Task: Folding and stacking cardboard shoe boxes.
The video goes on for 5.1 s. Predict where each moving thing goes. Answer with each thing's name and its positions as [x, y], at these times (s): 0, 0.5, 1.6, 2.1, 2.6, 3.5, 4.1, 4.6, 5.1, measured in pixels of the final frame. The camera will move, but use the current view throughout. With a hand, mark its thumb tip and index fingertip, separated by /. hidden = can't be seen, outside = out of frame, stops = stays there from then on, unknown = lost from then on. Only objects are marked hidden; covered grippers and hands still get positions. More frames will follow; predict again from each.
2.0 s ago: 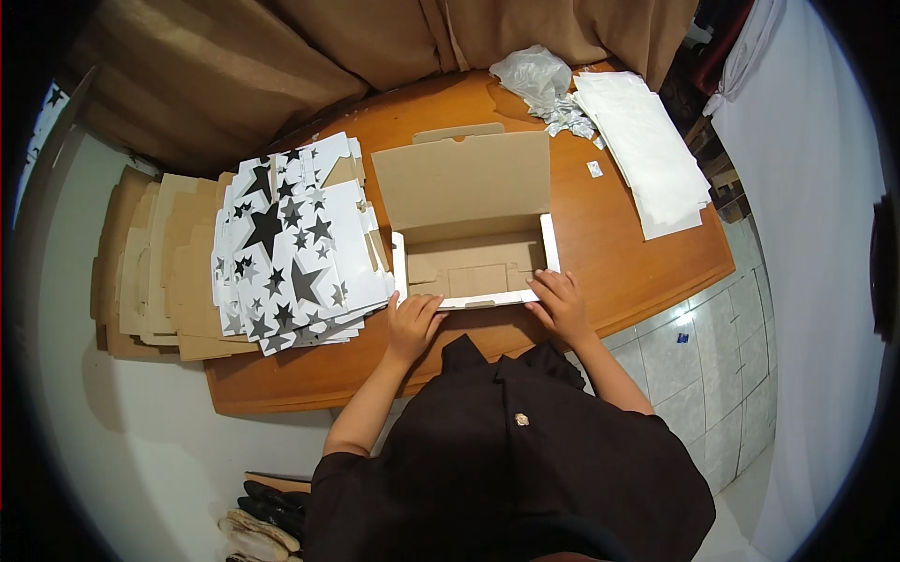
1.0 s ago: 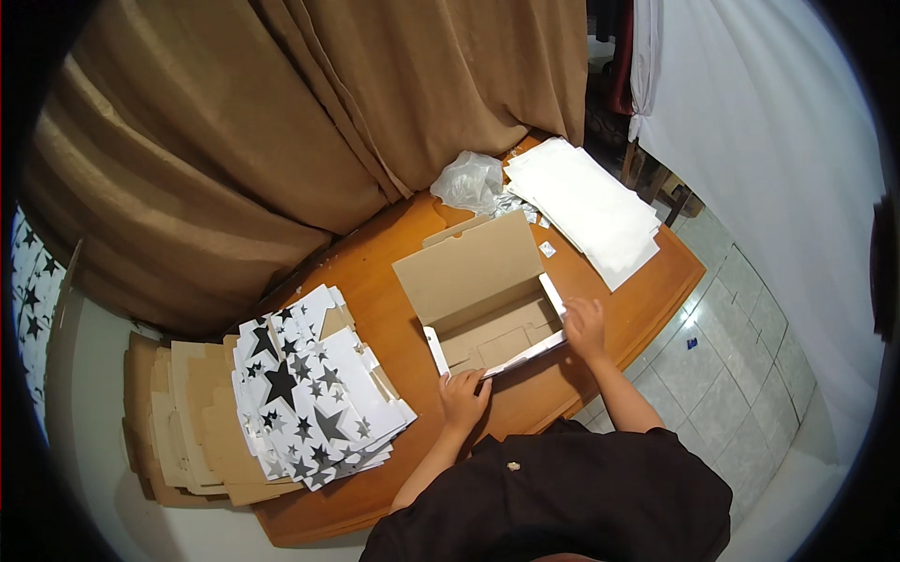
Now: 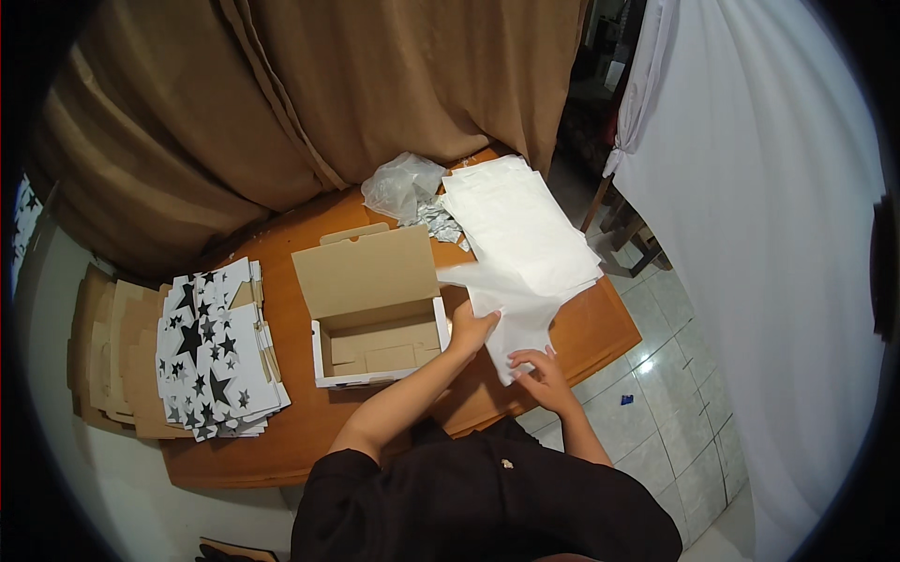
white tissue paper sheet: [509, 312] [400, 314] [420, 341] [391, 338] [404, 340] [395, 330] [387, 348] [374, 357] [374, 357]
small silica gel packet: [461, 273] [461, 273] [461, 273] [475, 288] [491, 304] hidden hidden hidden hidden
left hand: [496, 313]/[490, 302] [368, 361]/[357, 329] [415, 366]/[431, 352] [386, 379]/[391, 373] [383, 323]/[383, 293] [385, 341]/[385, 338] [381, 362]/[380, 361] [370, 391]/[371, 379] [371, 394]/[382, 379]
right hand: [517, 372]/[517, 366] [463, 355]/[483, 324] [474, 305]/[478, 289] [472, 293]/[472, 284] [492, 308]/[495, 292] [427, 350]/[425, 347] [416, 334]/[412, 313] [433, 249]/[462, 228] [412, 330]/[447, 301]

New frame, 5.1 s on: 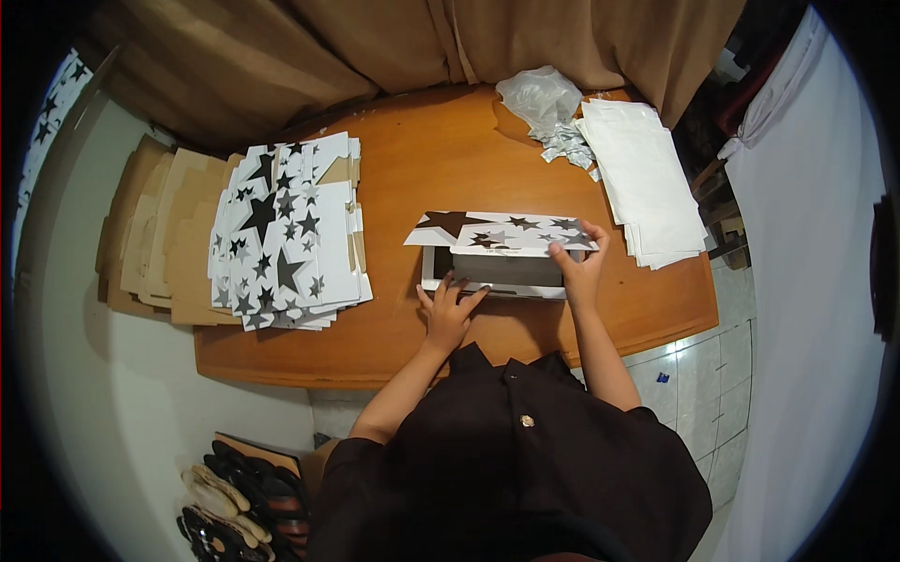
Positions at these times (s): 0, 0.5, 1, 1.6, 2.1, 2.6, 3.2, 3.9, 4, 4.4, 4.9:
star-patterned shoe box: [503, 250] [496, 251] [501, 248] [506, 243] [501, 241] [502, 240] [501, 238] [484, 262] [474, 258] [444, 250] [195, 413]
left hand: [465, 304]/[483, 290] [474, 314]/[479, 297] [459, 290]/[447, 271] [458, 278]/[456, 264] [472, 289]/[462, 277] [496, 292]/[501, 284] [495, 283]/[493, 270] [450, 301]/[441, 294] [434, 305]/[414, 298] [470, 318]/[439, 298] [320, 493]/[244, 483]
right hand: [550, 245]/[583, 224] [537, 294]/[552, 278] [536, 291]/[551, 275] [538, 289]/[552, 273] [550, 281]/[549, 263] [522, 293]/[517, 284] [522, 278]/[522, 269] [557, 244]/[559, 230] [549, 251]/[547, 246] [528, 310]/[532, 267] [360, 426]/[366, 428]

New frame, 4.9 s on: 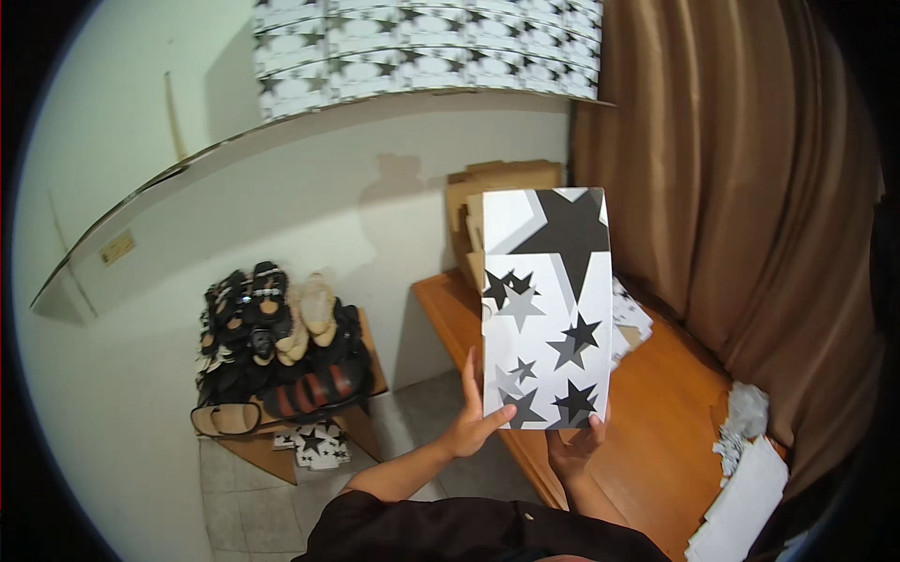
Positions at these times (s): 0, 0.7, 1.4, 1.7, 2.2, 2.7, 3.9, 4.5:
star-patterned shoe box: [546, 309] [183, 167] [221, 110] [235, 110] [233, 111] [233, 111] [233, 111] hidden
star-patterned shoe box: [627, 318] [627, 318] [627, 318] [627, 318] [627, 318] [627, 318] [577, 304] [575, 294]
left hand: [514, 411]/[471, 352] [181, 240]/[127, 236] [206, 134]/[198, 121] [227, 135]/[221, 131] [254, 216]/[247, 193] [381, 389]/[379, 375] [535, 380]/[553, 356] [549, 365]/[563, 352]
right hand: [543, 426]/[592, 418] [242, 241]/[244, 194] [248, 131]/[246, 117] [245, 133]/[256, 120] [301, 199]/[299, 182] [450, 369]/[455, 356] [557, 402]/[565, 385] [575, 413]/[593, 413]

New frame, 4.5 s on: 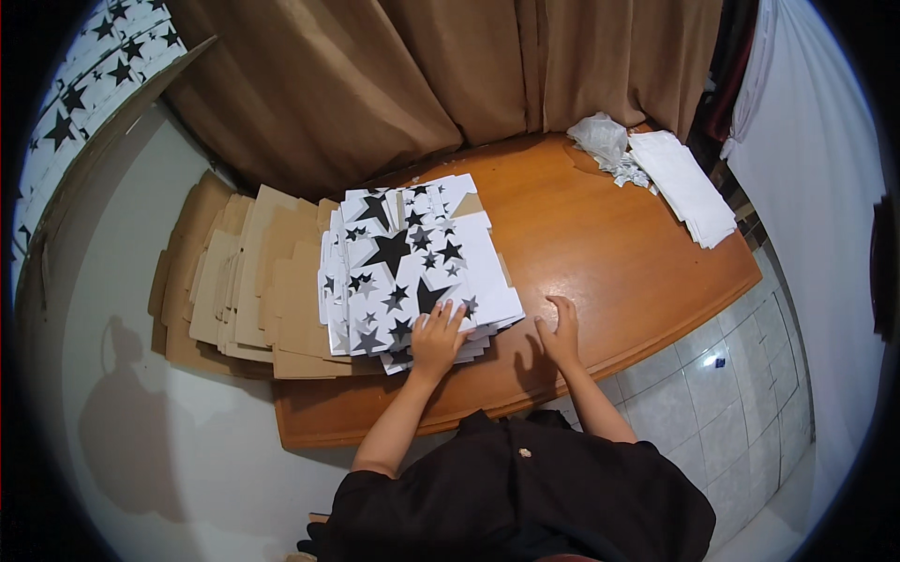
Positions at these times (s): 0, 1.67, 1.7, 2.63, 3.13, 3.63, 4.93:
star-patterned shoe box: [419, 267] [624, 323] [625, 324] [619, 311] [621, 273] [627, 276] [630, 284]
left hand: [469, 332]/[460, 308] [521, 300]/[526, 314] [523, 302]/[531, 316] [478, 372]/[498, 373] [517, 264]/[526, 265] [530, 261]/[515, 248] [616, 321]/[606, 283]
right hand: [539, 320]/[548, 299] [658, 310]/[650, 304] [659, 311]/[651, 306] [656, 289]/[653, 291] [680, 271]/[666, 265] [667, 280]/[667, 267] [679, 283]/[668, 279]

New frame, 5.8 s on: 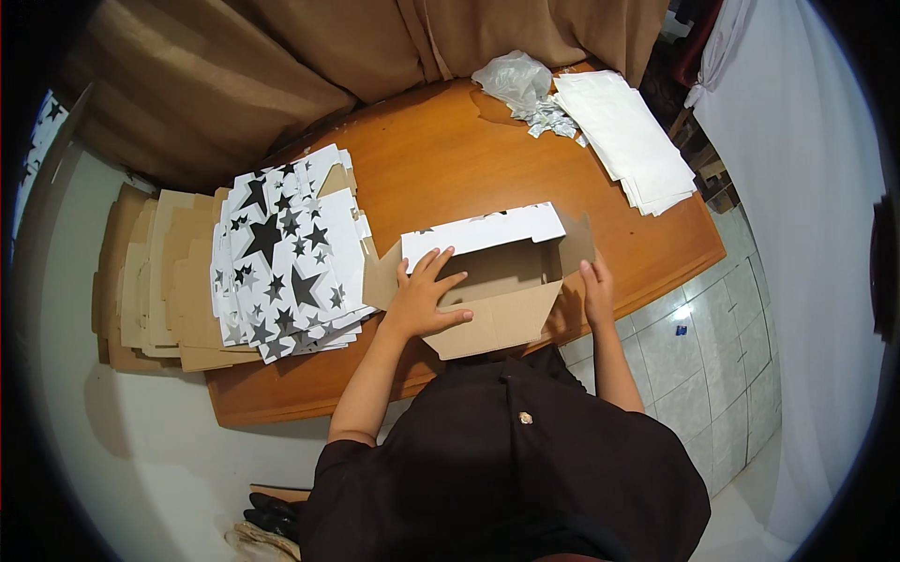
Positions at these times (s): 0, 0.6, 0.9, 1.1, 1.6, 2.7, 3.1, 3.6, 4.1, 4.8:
star-patterned shoe box: [487, 274] [480, 278] [473, 278] [473, 281] [474, 275] [475, 269] [474, 268] [458, 233] [540, 227] [522, 243]
left hand: [472, 321]/[461, 278] [450, 282]/[436, 283] [433, 280]/[427, 267] [359, 266]/[346, 247] [429, 283]/[391, 247] [430, 291]/[392, 261] [421, 299]/[393, 273] [418, 280]/[384, 251] [552, 289]/[555, 245] [536, 304]/[558, 287]
right hand: [584, 260]/[577, 249] [566, 274]/[569, 246] [526, 296]/[523, 274] [526, 297]/[525, 276] [549, 293]/[545, 263] [516, 291]/[517, 280] [517, 291]/[518, 280] [529, 272]/[532, 247] [642, 260]/[638, 232] [596, 219]/[600, 184]

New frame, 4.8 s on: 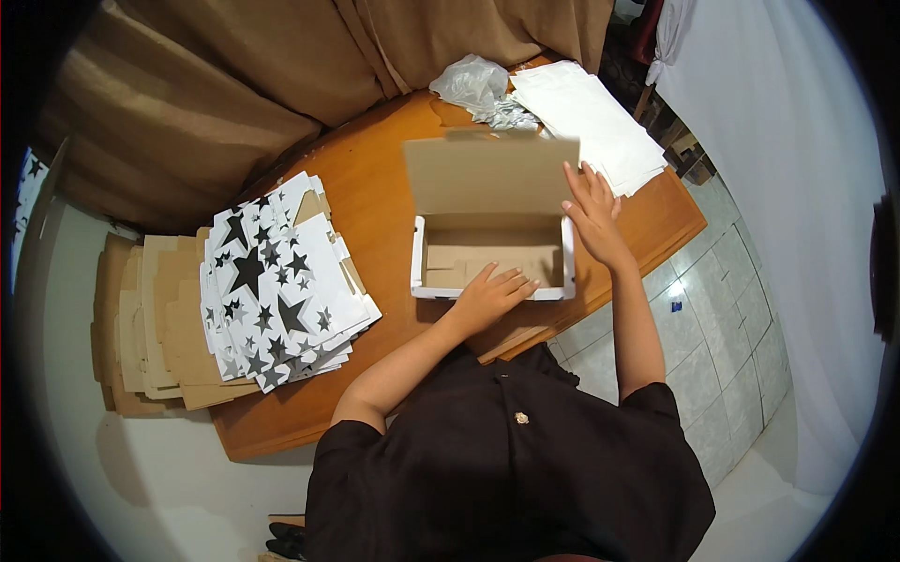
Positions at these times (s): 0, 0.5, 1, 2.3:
star-patterned shoe box: [494, 242] [485, 250] [462, 231] [480, 226]
left hand: [517, 300]/[536, 280] [454, 311]/[458, 296] [450, 294]/[449, 284] [474, 289]/[471, 283]
right hand: [562, 207]/[562, 173] [524, 308]/[527, 295] [514, 273]/[512, 264] [608, 179]/[614, 172]

